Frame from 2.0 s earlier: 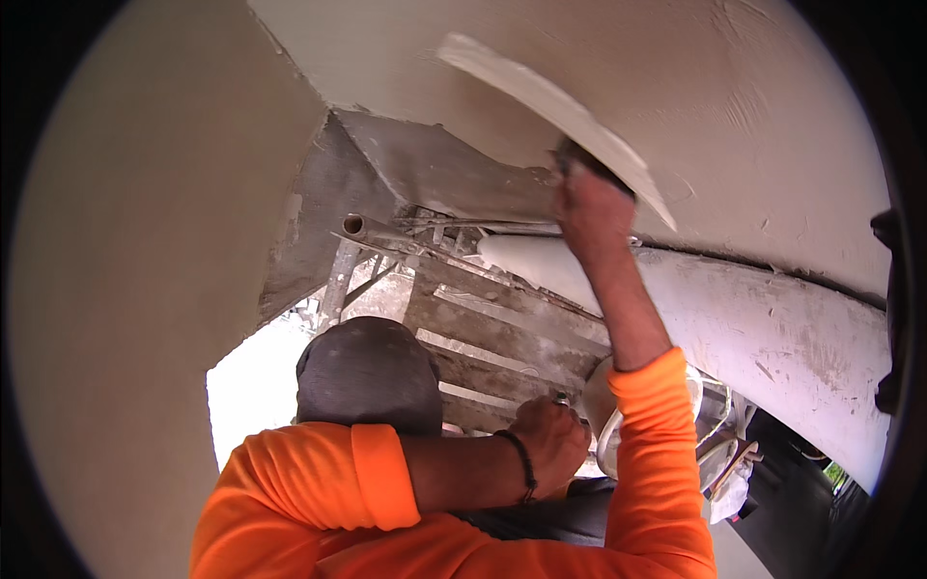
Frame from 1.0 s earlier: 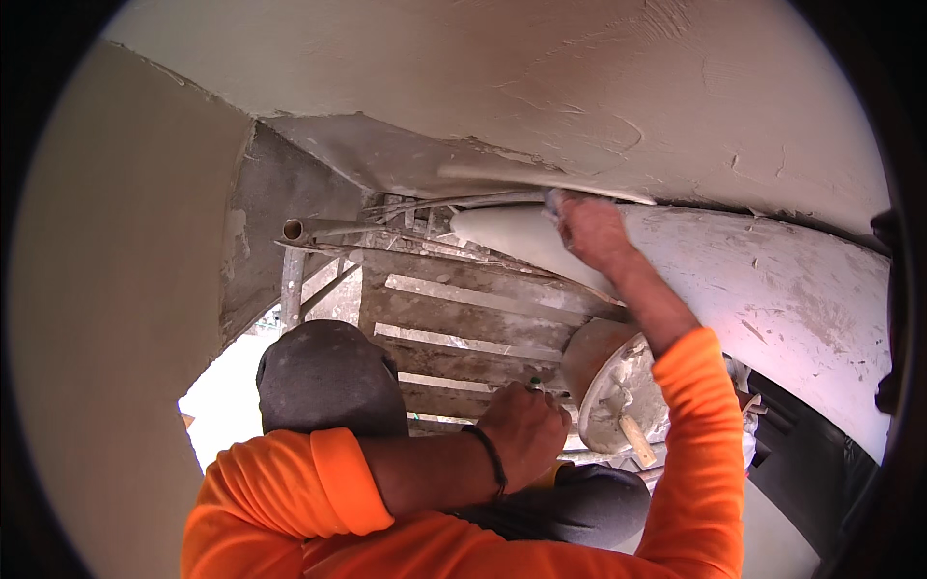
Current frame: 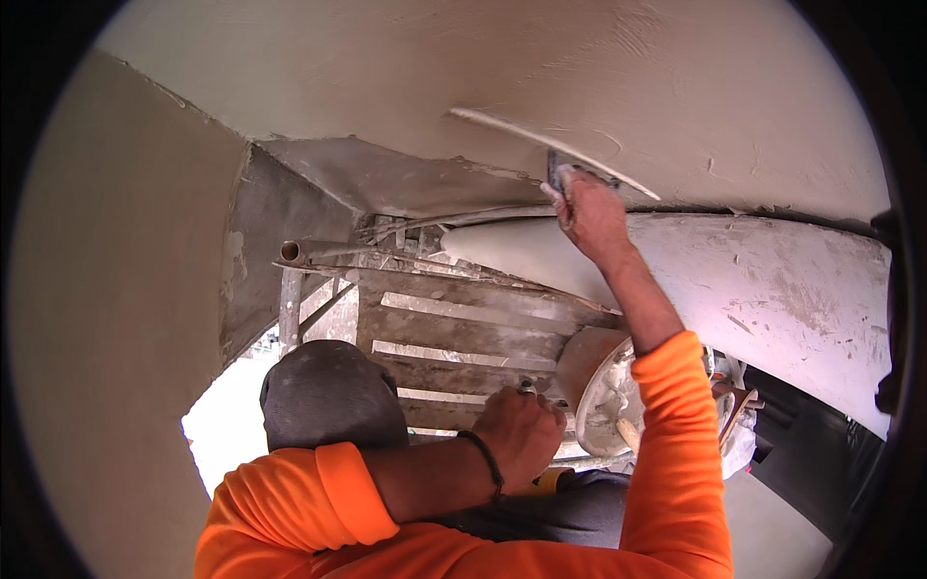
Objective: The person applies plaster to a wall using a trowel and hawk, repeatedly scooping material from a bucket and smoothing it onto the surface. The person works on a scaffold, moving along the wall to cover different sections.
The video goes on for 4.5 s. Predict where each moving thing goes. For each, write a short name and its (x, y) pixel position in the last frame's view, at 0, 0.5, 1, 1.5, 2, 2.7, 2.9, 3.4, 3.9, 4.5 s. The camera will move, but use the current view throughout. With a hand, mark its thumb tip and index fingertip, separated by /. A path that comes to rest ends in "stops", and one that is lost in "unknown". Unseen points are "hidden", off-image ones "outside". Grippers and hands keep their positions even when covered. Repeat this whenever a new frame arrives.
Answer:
large rectangular plastering trowel: (559, 153) (549, 214) (570, 191) (681, 140) (439, 195) (366, 86) (450, 184) (432, 152) (313, 108) (446, 193)
left hand: (538, 437)/(539, 427) (540, 434)/(541, 423) (539, 437)/(541, 425) (532, 447)/(540, 426) (520, 462)/(523, 455) (537, 468)/(545, 446) (536, 466)/(539, 445) (538, 472)/(550, 448) (539, 464)/(559, 426) (517, 462)/(524, 451)
right hand: (561, 190)/(564, 179) (556, 245)/(557, 238) (577, 214)/(575, 207) (678, 187)/(686, 183) (449, 226)/(447, 212) (368, 153)/(381, 137) (460, 204)/(461, 188) (441, 181)/(436, 169) (316, 146)/(316, 131) (456, 225)/(461, 216)

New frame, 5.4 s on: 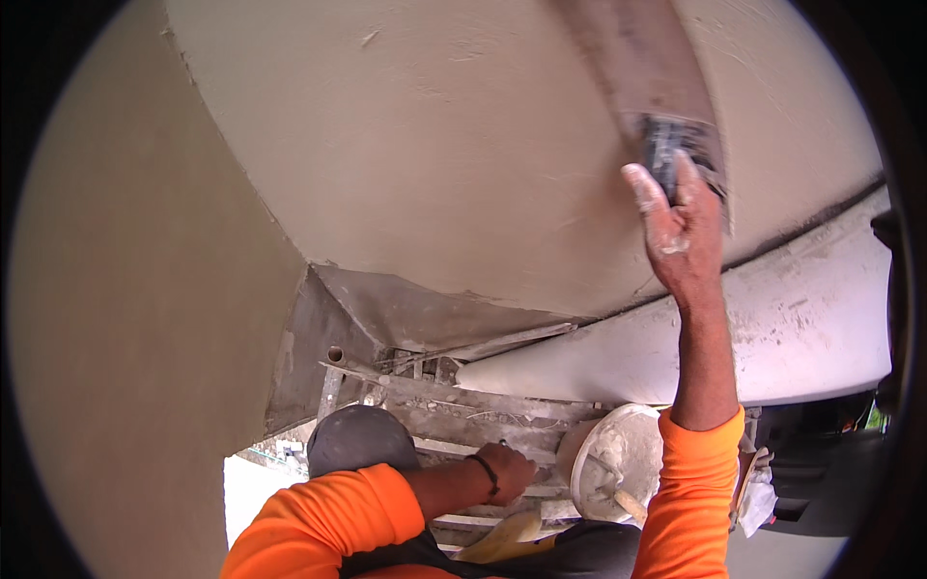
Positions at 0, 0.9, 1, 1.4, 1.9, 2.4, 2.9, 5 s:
large rectangular plastering trowel: (655, 96) (547, 396) (545, 402) (519, 449) (606, 500) (590, 477) (593, 479) (585, 499)
small wooden-handled trowel: (616, 489) (616, 489) (623, 477) (612, 469) (624, 475) (676, 493) (639, 512) (617, 495)
left hand: (515, 493)/(520, 470) (545, 412)/(553, 409) (529, 399)/(542, 401) (506, 430)/(522, 428) (602, 496)/(615, 490) (592, 492)/(603, 474) (595, 458)/(606, 458) (585, 487)/(597, 480)
right hand: (632, 165)/(652, 179) (592, 524)/(597, 507) (634, 487)/(645, 476) (626, 505)/(628, 496) (618, 517)/(628, 502) (666, 546)/(647, 532) (643, 544)/(631, 556) (608, 517)/(619, 510)

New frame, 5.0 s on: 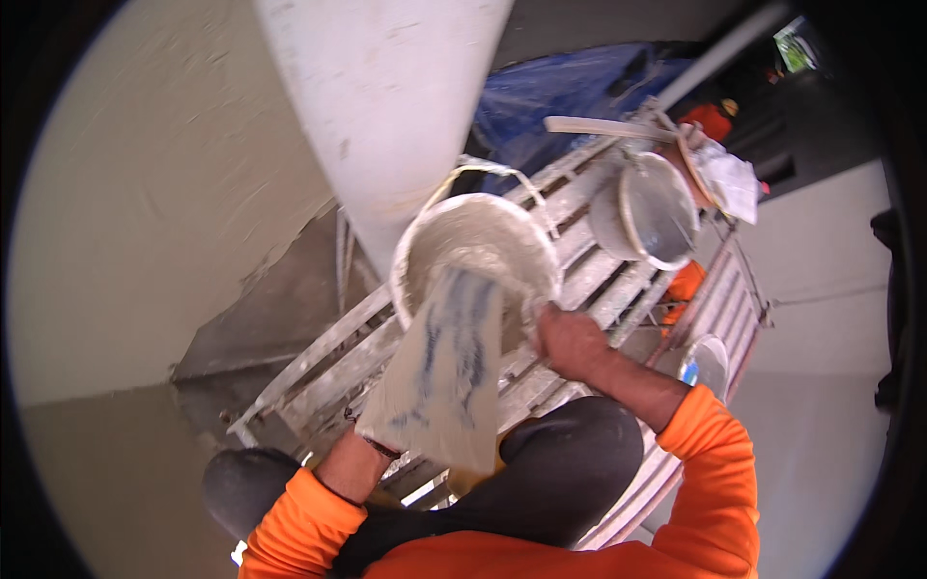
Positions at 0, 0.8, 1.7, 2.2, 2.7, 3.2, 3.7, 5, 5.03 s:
large rectangular plastering trowel: (446, 366) (300, 341) (319, 380) (335, 377) (361, 374) (396, 369) (307, 360) (272, 333) (273, 334)
small wooden-handled trowel: (524, 311) (375, 373) (407, 315) (398, 302) (448, 258) (454, 286) (437, 351) (418, 411) (417, 410)
left hand: (426, 356)/(445, 332) (288, 358)/(331, 335) (326, 399)/(312, 386) (344, 417)/(330, 401) (344, 415)/(341, 396) (358, 408)/(359, 392) (264, 349)/(298, 327) (238, 331)/(265, 300) (239, 331)/(267, 301)
right hand: (534, 344)/(544, 323) (456, 376)/(451, 358) (474, 340)/(472, 317) (457, 345)/(461, 320) (482, 336)/(486, 324) (495, 341)/(502, 327) (485, 373)/(490, 348) (467, 407)/(470, 363) (464, 407)/(467, 361)

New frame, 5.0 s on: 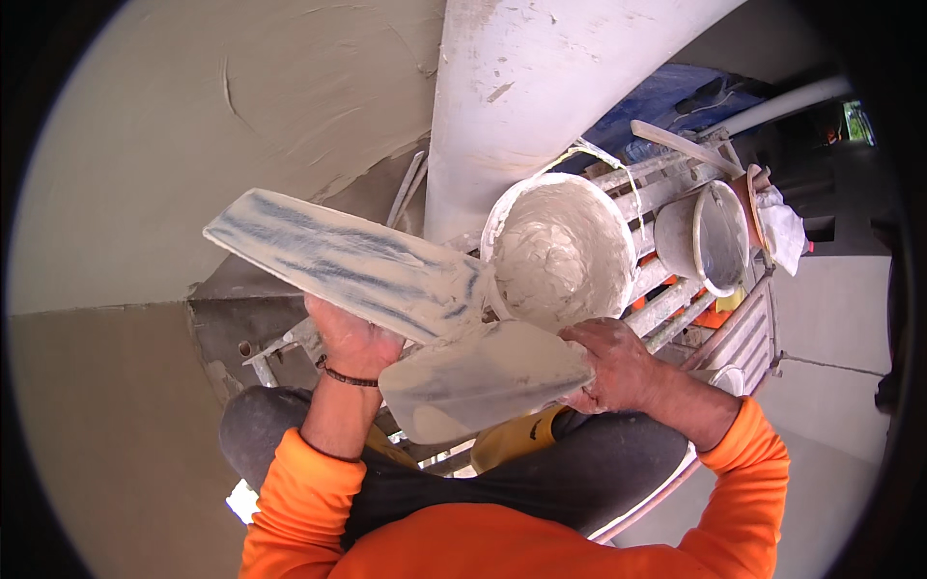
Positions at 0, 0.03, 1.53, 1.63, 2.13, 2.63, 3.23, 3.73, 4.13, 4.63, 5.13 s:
large rectangular plastering trowel: (352, 266) (353, 268) (408, 310) (398, 298) (431, 339) (425, 327) (411, 326) (408, 308) (412, 309) (452, 296) (466, 298)
small wooden-handled trowel: (495, 378) (496, 377) (531, 263) (559, 260) (507, 255) (580, 242) (561, 235) (588, 234) (568, 240) (569, 224) (579, 225)
left hand: (310, 256)/(353, 229) (311, 257)/(354, 230) (414, 328)/(461, 335) (390, 296)/(438, 296) (408, 321)/(449, 318) (395, 309)/(443, 307) (382, 310)/(428, 305) (373, 281)/(410, 277) (382, 286)/(420, 278) (435, 274)/(466, 276) (449, 273)/(475, 276)
right hand: (548, 382)/(558, 339) (546, 382)/(556, 337) (561, 312)/(563, 285) (583, 322)/(586, 293) (542, 303)/(555, 276) (595, 311)/(606, 301) (601, 276)/(613, 261) (590, 238)/(591, 233) (569, 253)/(562, 236) (586, 238)/(587, 231) (590, 251)/(591, 249)

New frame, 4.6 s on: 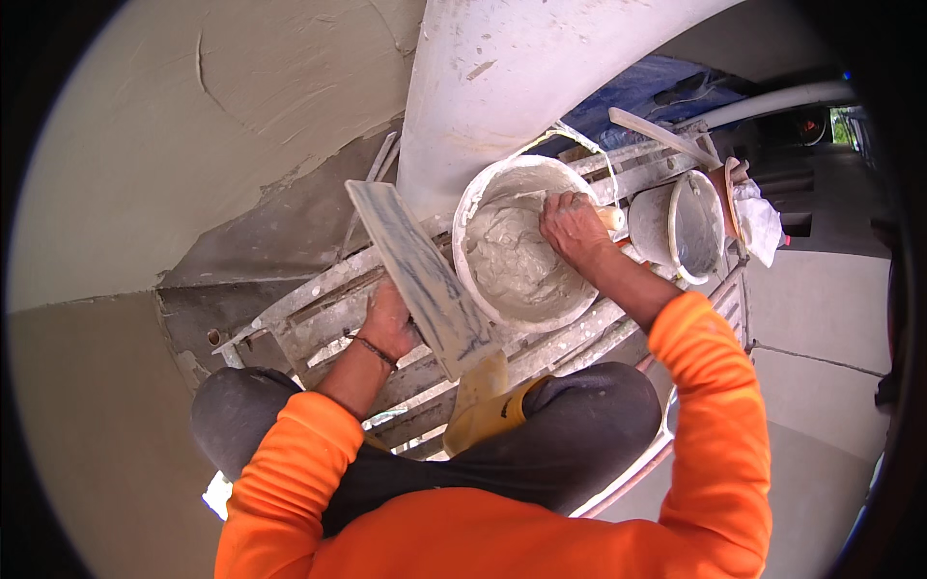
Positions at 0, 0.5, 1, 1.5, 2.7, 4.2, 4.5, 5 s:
large rectangular plastering trowel: (423, 278) (437, 280) (431, 268) (424, 249) (367, 267) (371, 271) (372, 275) (378, 277)
small wooden-handled trowel: (543, 207) (554, 208) (543, 260) (563, 231) (532, 267) stops
small clear plastic cup: hidden hidden hidden hidden (674, 249) (689, 233) (685, 248) (662, 248)
left hand: (406, 256)/(438, 258) (420, 254)/(446, 258) (414, 244)/(446, 246) (413, 224)/(440, 226) (357, 241)/(397, 241) (370, 255)/(392, 256) stops
right hand: (560, 222)/(561, 214) (564, 234)/(565, 232) (577, 267)/(575, 263) (575, 242)/(576, 242) (709, 232)/(711, 233) (689, 250)/(691, 246) (681, 279)/(690, 266) (667, 276)/(674, 262)

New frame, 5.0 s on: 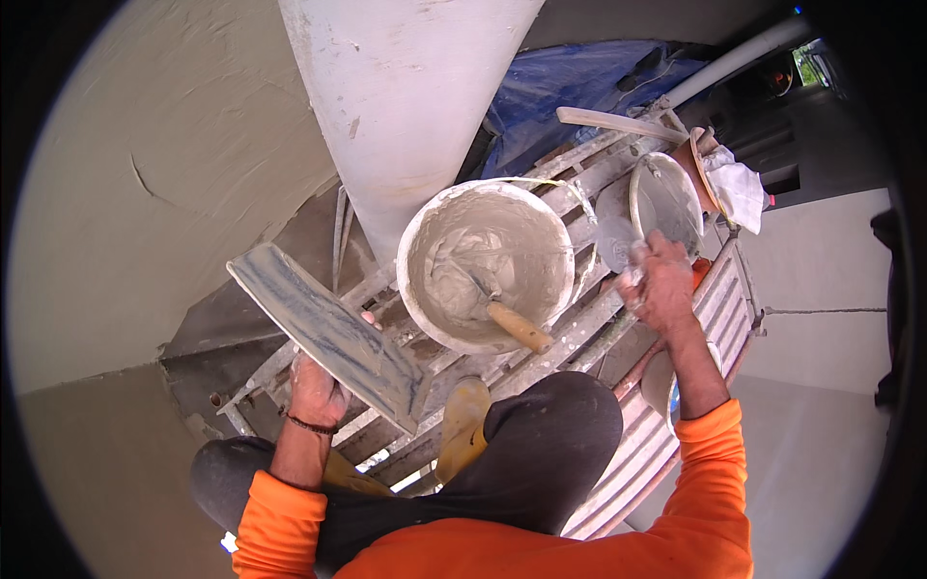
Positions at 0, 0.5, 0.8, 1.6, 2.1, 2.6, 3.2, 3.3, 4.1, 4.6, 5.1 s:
large rectangular plastering trowel: (330, 336) (336, 341) (345, 331) (379, 304) (388, 304) (380, 304) (385, 308) (386, 307) (403, 309) stops
small wooden-handled trowel: (482, 294) (482, 294) (482, 294) (481, 237) (488, 260) (454, 271) (479, 297) (480, 291) (511, 254) (476, 278) (510, 251)
small clear plastic cup: (620, 249) (665, 230) hidden hidden hidden hidden hidden hidden hidden hidden hidden
left hand: (322, 318)/(346, 311) (314, 321)/(352, 309) (325, 313)/(365, 299) (375, 292)/(398, 285) (379, 292)/(402, 285) (378, 291)/(398, 285) (377, 289)/(399, 284) (382, 289)/(402, 286) (393, 295)/(414, 293) (398, 296)/(415, 292) (402, 297)/(416, 292)
right hand: (632, 277)/(637, 260) (667, 243)/(670, 235) (601, 266)/(596, 254) (492, 223)/(494, 218) (546, 261)/(547, 256) (466, 291)/(474, 286) (517, 299)/(519, 295) (518, 292)/(521, 289) (540, 260)/(547, 260) (512, 297)/(509, 283) (530, 244)/(530, 239)

